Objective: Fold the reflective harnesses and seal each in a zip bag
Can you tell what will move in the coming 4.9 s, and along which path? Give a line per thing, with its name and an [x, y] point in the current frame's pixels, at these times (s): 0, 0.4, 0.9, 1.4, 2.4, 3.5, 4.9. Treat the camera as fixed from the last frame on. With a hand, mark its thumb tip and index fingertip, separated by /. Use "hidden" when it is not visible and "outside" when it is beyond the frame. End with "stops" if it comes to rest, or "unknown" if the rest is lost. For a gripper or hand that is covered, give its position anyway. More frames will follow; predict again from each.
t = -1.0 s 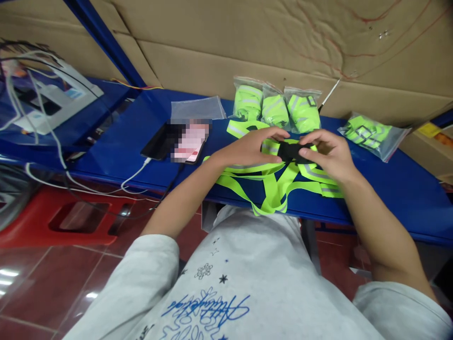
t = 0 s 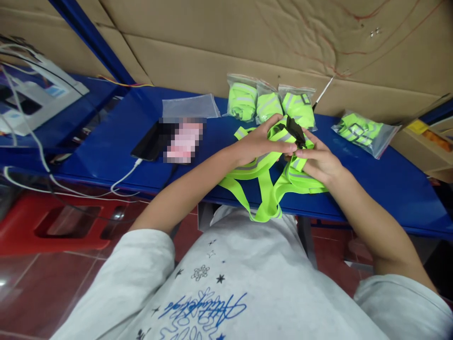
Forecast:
neon yellow reflective harness: [280, 168] [283, 170] [274, 158] [281, 155] [283, 153] [270, 163] [293, 122]
left hand: [295, 147]/[289, 117] [296, 145]/[289, 123] [294, 143]/[294, 155] [295, 135]/[286, 158] [297, 116]/[292, 125] [286, 143]/[288, 134] [272, 120]/[275, 80]
right hand: [293, 155]/[292, 130] [304, 146]/[297, 122] unknown

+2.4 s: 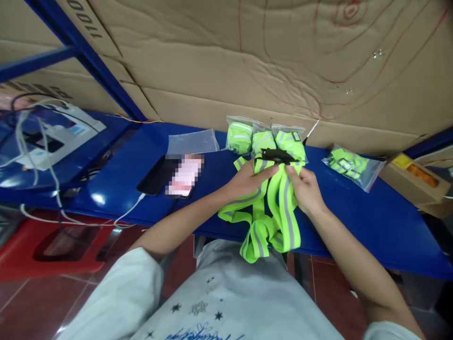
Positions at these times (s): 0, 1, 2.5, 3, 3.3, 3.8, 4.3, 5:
neon yellow reflective harness: [273, 194] [262, 199] [277, 176] [270, 188] [276, 183] [271, 181] [272, 186] [267, 194]
left hand: [282, 167]/[281, 167] [276, 184]/[279, 172] [260, 174]/[264, 134] [273, 170]/[274, 166] [277, 185]/[279, 177] [274, 171]/[278, 161] [274, 174]/[279, 168] [275, 187]/[279, 178]
right hand: [286, 165]/[281, 174] [288, 159]/[267, 161] [303, 135]/[309, 130] [298, 167]/[286, 147] [289, 163]/[291, 146] [280, 161]/[276, 161] [284, 156]/[279, 161] [281, 152]/[276, 163]

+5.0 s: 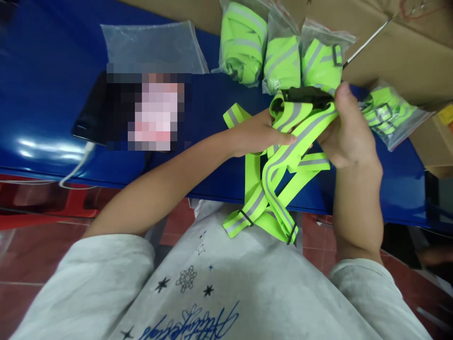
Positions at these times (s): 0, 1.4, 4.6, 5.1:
neon yellow reflective harness: [287, 151] [315, 134] [312, 139] [286, 102]
left hand: [301, 142]/[307, 128] [320, 117]/[344, 71] [329, 134]/[351, 109] [283, 87]/[287, 82]
right hand: [343, 73]/[311, 100] [341, 127]/[356, 98] [322, 165]/[312, 137] [282, 172]/[294, 152]

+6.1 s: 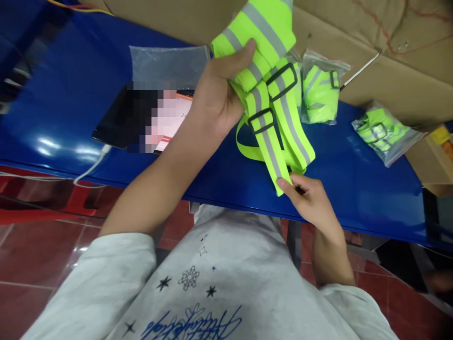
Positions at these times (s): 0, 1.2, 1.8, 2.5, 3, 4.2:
neon yellow reflective harness: [268, 85] [322, 111] [294, 141] [313, 154] [322, 148] [307, 148]
left hand: [260, 46]/[272, 29] [323, 121]/[331, 125] [318, 141]/[320, 108] [308, 174]/[318, 121] [302, 129]/[295, 139] [309, 167]/[305, 133]
right hand: [276, 179]/[300, 194] [337, 80]/[372, 26] [315, 151]/[310, 129] [310, 167]/[320, 129] [341, 142]/[325, 125] [302, 141]/[309, 119]

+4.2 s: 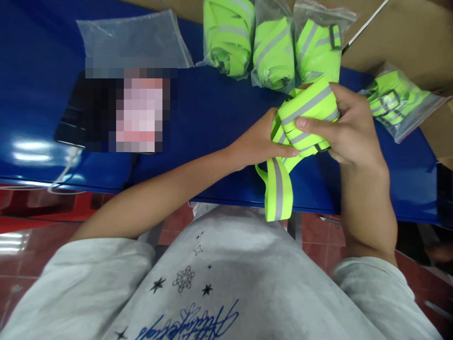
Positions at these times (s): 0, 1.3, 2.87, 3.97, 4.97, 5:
neon yellow reflective harness: [301, 130] [296, 147] [313, 143] [304, 158] [293, 135] [291, 136]
left hand: [305, 153]/[300, 113] [314, 159]/[312, 156] [306, 149]/[301, 148] [296, 179]/[283, 181] [310, 147]/[309, 140] [310, 147]/[307, 140]
right hand: [293, 123]/[302, 93] [289, 132]/[267, 103] [317, 131]/[312, 103] [300, 165]/[300, 130] [307, 138]/[323, 81] [306, 136]/[319, 82]

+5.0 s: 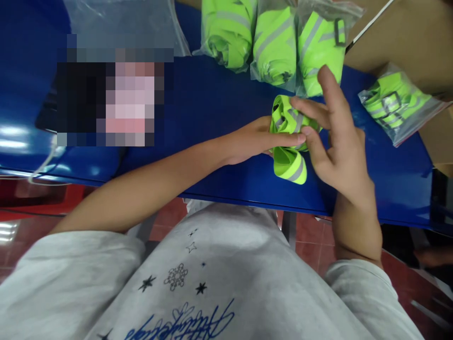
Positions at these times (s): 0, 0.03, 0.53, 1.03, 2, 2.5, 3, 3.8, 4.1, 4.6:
neon yellow reflective harness: [290, 132] [289, 133] [306, 122] [283, 104] [300, 157] [308, 139] [306, 130] [334, 134] [294, 141] [287, 135]
clear zip bag: [124, 25] [124, 25] [124, 25] [124, 25] [124, 25] [124, 25] [128, 22] [267, 139] [243, 133] [234, 130]
left hand: [308, 145]/[307, 138] [307, 145]/[306, 138] [295, 146]/[299, 118] [300, 113]/[287, 67] [292, 172]/[312, 155] [282, 150]/[309, 103] [166, 41]/outside [296, 160]/[320, 90] [276, 168]/[295, 111] [274, 163]/[290, 111]
right hand: [305, 136]/[324, 72] [304, 134]/[320, 74] [298, 136]/[306, 101] [272, 144]/[273, 104] [287, 162]/[284, 158] [292, 138]/[299, 130] [294, 125]/[303, 115] [329, 134]/[334, 106] [297, 139]/[289, 120] [281, 158]/[282, 116]

